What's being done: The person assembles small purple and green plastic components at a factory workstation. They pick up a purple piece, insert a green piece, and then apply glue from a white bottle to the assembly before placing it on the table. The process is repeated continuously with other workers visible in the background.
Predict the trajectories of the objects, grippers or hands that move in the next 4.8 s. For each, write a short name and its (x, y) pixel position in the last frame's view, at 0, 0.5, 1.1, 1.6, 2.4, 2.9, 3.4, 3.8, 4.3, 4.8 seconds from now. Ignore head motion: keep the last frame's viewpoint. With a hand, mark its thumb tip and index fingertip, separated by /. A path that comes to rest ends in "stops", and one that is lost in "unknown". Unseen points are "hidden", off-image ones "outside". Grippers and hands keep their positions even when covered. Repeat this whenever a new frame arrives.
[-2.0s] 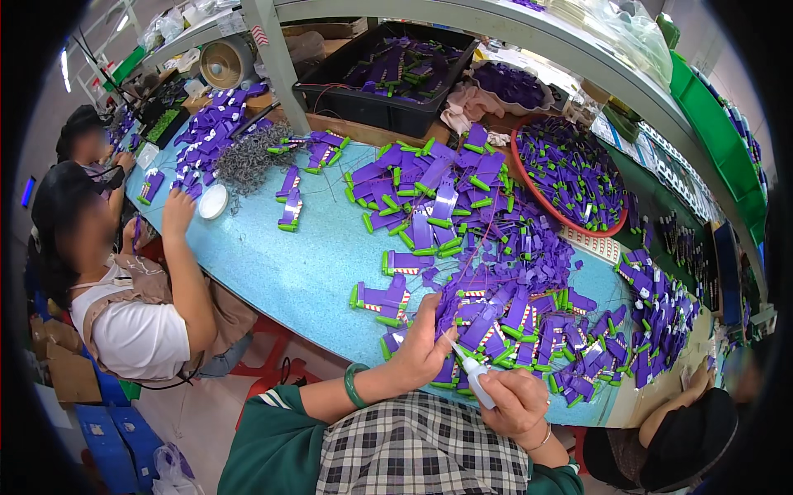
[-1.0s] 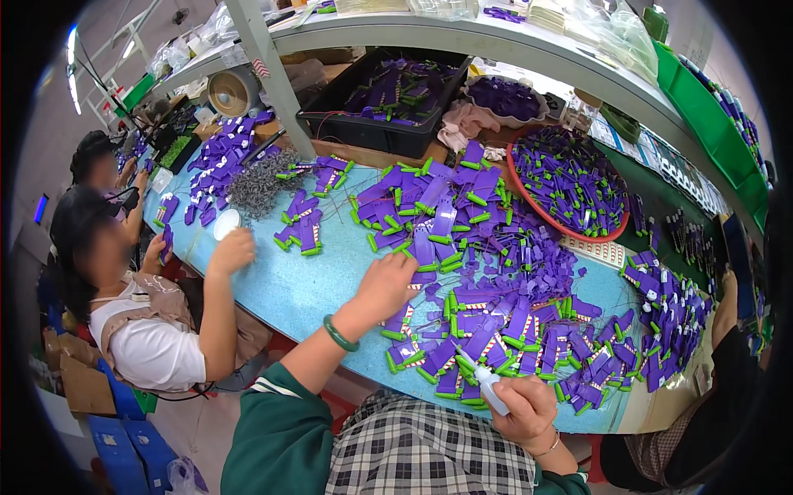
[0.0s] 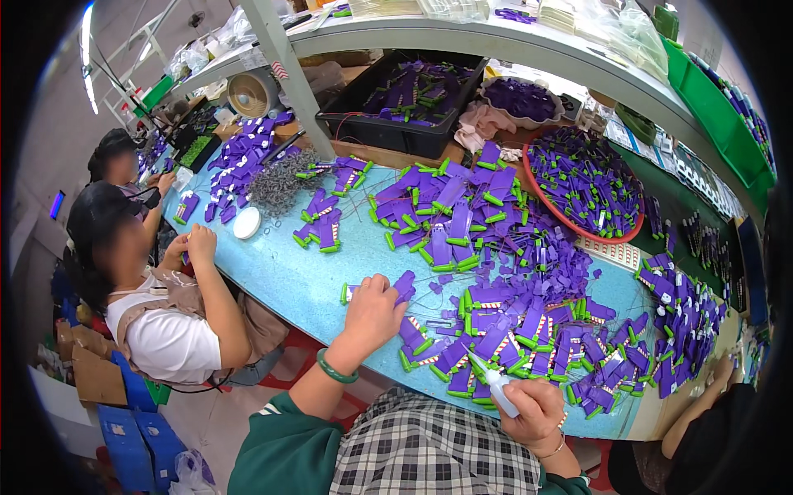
white glue bottle: (502, 392) (501, 393) (491, 393) (509, 388) (511, 377) (511, 380) (506, 383) (506, 386) stops
purple and green toy wing: (399, 288) (374, 278) (354, 293) (454, 343) (458, 346) (458, 344) (464, 344) (457, 338) stops
left hand: (402, 306)/(394, 298) (378, 294)/(373, 281) (355, 305)/(347, 288) (472, 341)/(483, 327) (480, 354)/(486, 352) (480, 355)/(484, 355) (482, 357)/(484, 344) (478, 350)/(484, 345) (474, 344)/(478, 346) (473, 342)/(475, 324)
right hand: (496, 396)/(504, 391) (501, 394)/(503, 388) (492, 396)/(492, 389) (509, 391)/(511, 380) (503, 383)/(515, 371) (509, 383)/(514, 373) (509, 386)/(509, 376) (508, 389)/(508, 379) (502, 390)/(500, 379) (497, 393)/(504, 386)

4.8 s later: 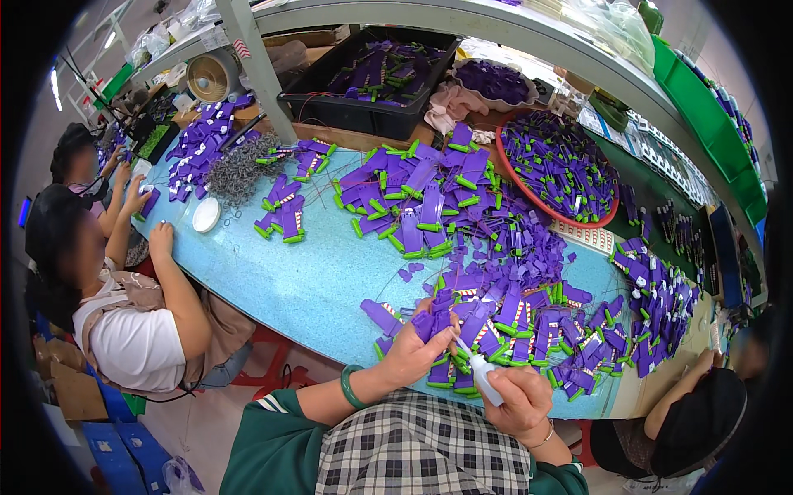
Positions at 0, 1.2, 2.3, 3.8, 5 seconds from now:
purple and green toy wing: (432, 324) (438, 339) (445, 329) (276, 254) (276, 254)
purple and green toy wing: (383, 317) (383, 317) (383, 317) (393, 319) (398, 290)
left hand: (452, 331)/(452, 313) (460, 351)/(464, 351) (461, 340)/(462, 319) (391, 323)/(395, 317) (388, 315)/(385, 296)
right hand: (482, 383)/(489, 377) (488, 382)/(482, 371) (488, 392)/(477, 374) (499, 386)/(505, 379) (477, 386)/(486, 379)

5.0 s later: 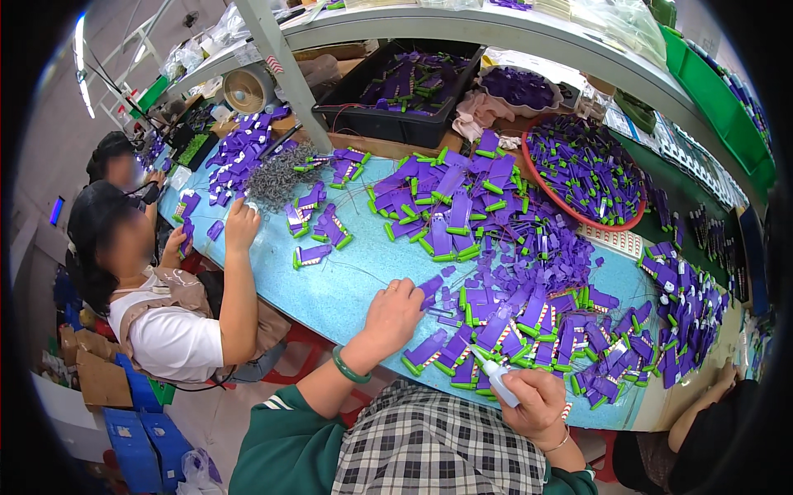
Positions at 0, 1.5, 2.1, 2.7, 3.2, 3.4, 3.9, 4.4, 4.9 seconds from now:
purple and green toy wing: (426, 292) (438, 332) (456, 337) (463, 336) (467, 337) (467, 338) (447, 331) (446, 331) (455, 332)
left hand: (417, 316)/(415, 298) (446, 329)/(451, 315) (472, 347)/(478, 329) (475, 347)/(480, 327) (479, 349)/(479, 323) (478, 349)/(478, 321) (459, 335)/(464, 314) (459, 341)/(461, 316) (462, 343)/(460, 318)
right hand: (496, 387)/(504, 379) (494, 387)/(494, 377) (503, 372)/(507, 361) (508, 376)/(506, 364) (503, 377)/(501, 365) (498, 380)/(501, 369) (502, 376)/(510, 367) stops

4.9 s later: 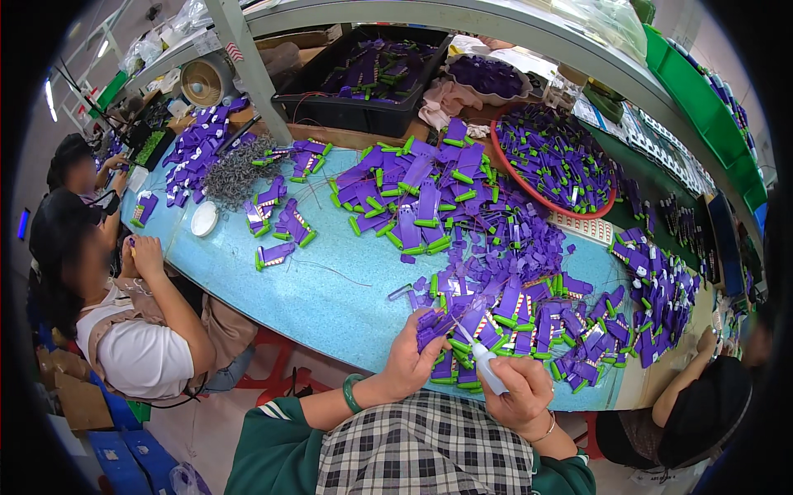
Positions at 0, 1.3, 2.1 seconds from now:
white glue bottle: (489, 369) (474, 375) (471, 378)
right hand: (484, 372)/(492, 361) (471, 381)/(477, 369) (476, 381)/(471, 371)

